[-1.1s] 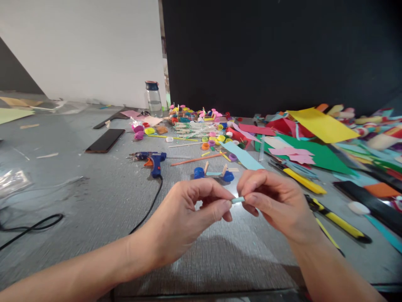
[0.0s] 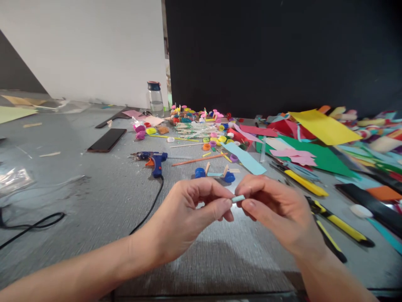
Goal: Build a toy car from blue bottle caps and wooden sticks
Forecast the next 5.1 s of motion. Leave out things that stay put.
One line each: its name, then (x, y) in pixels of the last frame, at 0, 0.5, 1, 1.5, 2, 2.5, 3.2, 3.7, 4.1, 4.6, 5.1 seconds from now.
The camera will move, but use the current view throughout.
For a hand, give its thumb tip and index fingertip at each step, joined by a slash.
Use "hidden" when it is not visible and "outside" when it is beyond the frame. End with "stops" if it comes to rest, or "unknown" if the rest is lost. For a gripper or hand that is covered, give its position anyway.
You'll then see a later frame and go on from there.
wooden stick with light blue paper tip: (232, 200) (232, 202) (229, 200) (231, 204) (232, 206) (233, 210) (234, 211) (231, 209) (232, 211) (229, 204) (226, 198)
left hand: (233, 203)/(239, 211) (233, 204)/(238, 214) (228, 202)/(234, 209) (228, 206)/(238, 212) (220, 209)/(234, 213) (225, 211)/(231, 219) (227, 212)/(229, 223) (225, 209)/(231, 219) (224, 211)/(233, 219) (224, 210)/(233, 214) (222, 198)/(219, 213)
right hand: (244, 200)/(239, 202) (236, 204)/(244, 210) (243, 198)/(243, 201) (240, 203)/(246, 210) (241, 207)/(247, 217) (239, 212)/(246, 222) (240, 213)/(246, 225) (241, 207)/(245, 218) (239, 202)/(250, 224) (236, 203)/(246, 222) (250, 189)/(245, 208)

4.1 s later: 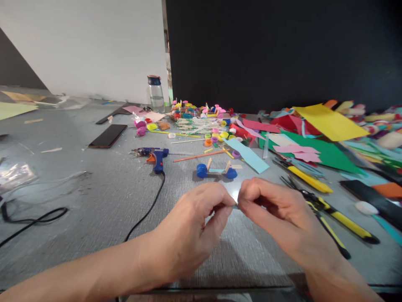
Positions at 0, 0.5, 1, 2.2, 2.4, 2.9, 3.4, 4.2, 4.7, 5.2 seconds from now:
wooden stick with light blue paper tip: (235, 206) (232, 200) (228, 194) (227, 202) (228, 199) (226, 193) (226, 194) (221, 192) (234, 209) (236, 204)
left hand: (227, 207)/(236, 215) (227, 206)/(235, 210) (224, 193)/(222, 209) (226, 203)/(230, 212) (225, 200)/(225, 211) (220, 193)/(220, 205) (230, 197)/(225, 200) (240, 203)/(228, 206) (251, 235)/(240, 235) (241, 207)/(237, 215)
right hand: (242, 197)/(254, 220) (239, 198)/(249, 217) (254, 185)/(248, 204) (246, 193)/(249, 215) (252, 196)/(243, 200) (249, 197)/(247, 206) (250, 200)/(252, 205) (243, 199)/(241, 209) (230, 194)/(232, 208) (235, 193)/(241, 204)

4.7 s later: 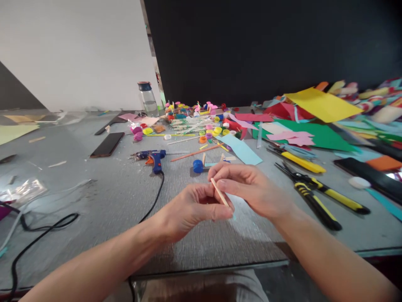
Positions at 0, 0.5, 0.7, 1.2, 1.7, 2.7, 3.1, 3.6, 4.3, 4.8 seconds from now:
wooden stick with light blue paper tip: (220, 194) (222, 190) (221, 196) (212, 194) (217, 191) (213, 185) (199, 173) (202, 178) (201, 182) (202, 182)
light blue paper sheet: (241, 148) (241, 148) (241, 148) (241, 148) (241, 148) (241, 148) (241, 148) (239, 147) (251, 144) (232, 169)
left hand: (237, 215)/(228, 216) (226, 192)/(225, 200) (227, 195)/(222, 206) (222, 190)/(215, 194) (225, 196)/(212, 198) (216, 187)/(212, 190) (200, 172)/(202, 174) (203, 175)/(205, 180) (206, 176)/(204, 181) (214, 185)/(212, 191)
right hand: (216, 181)/(219, 194) (221, 181)/(227, 189) (222, 180)/(222, 186) (225, 182)/(225, 186) (224, 189)/(223, 203) (229, 181)/(234, 195) (225, 208)/(230, 215) (241, 145)/(243, 142) (250, 135)/(258, 143) (234, 155)/(237, 157)

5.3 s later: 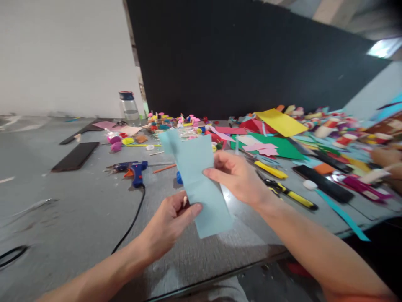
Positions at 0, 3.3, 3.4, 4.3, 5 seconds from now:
wooden stick with light blue paper tip: (185, 201) (165, 195) (166, 196) (169, 202) (169, 203)
light blue paper sheet: (201, 183) (179, 173) (177, 172) (185, 173) (183, 173)
left hand: (209, 204)/(206, 210) (181, 185)/(169, 209) (182, 187)/(172, 211) (185, 196)/(180, 216) (185, 197)/(179, 219)

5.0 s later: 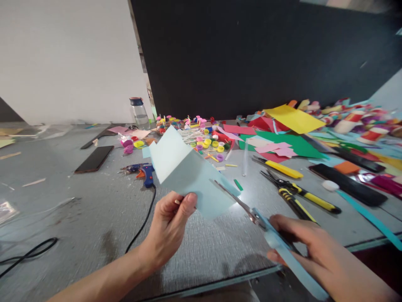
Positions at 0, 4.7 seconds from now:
light blue paper sheet: (190, 173) (205, 192)
right hand: (268, 248)/(262, 224) (246, 159)/(245, 169)

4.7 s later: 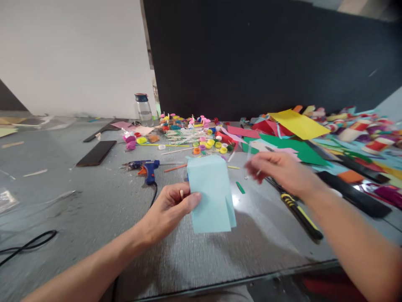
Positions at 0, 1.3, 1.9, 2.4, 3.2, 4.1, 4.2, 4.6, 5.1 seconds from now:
wooden stick with light blue paper tip: (182, 194) hidden (235, 204) (232, 205) (229, 206) (228, 211) (215, 212) (229, 210) (224, 202)
light blue paper sheet: (210, 193) hidden (178, 153) stops
small light blue paper strip: hidden hidden (239, 200) (233, 204) (231, 206) (232, 207) (232, 203) (229, 196) (246, 203)
right hand: (251, 162)/(249, 171) (241, 180)/(240, 187) (243, 202)/(248, 201) (234, 205)/(236, 206) (232, 208)/(237, 215) (235, 212)/(241, 210) (234, 211)/(242, 214) (229, 211)/(239, 220) (240, 205)/(247, 216)

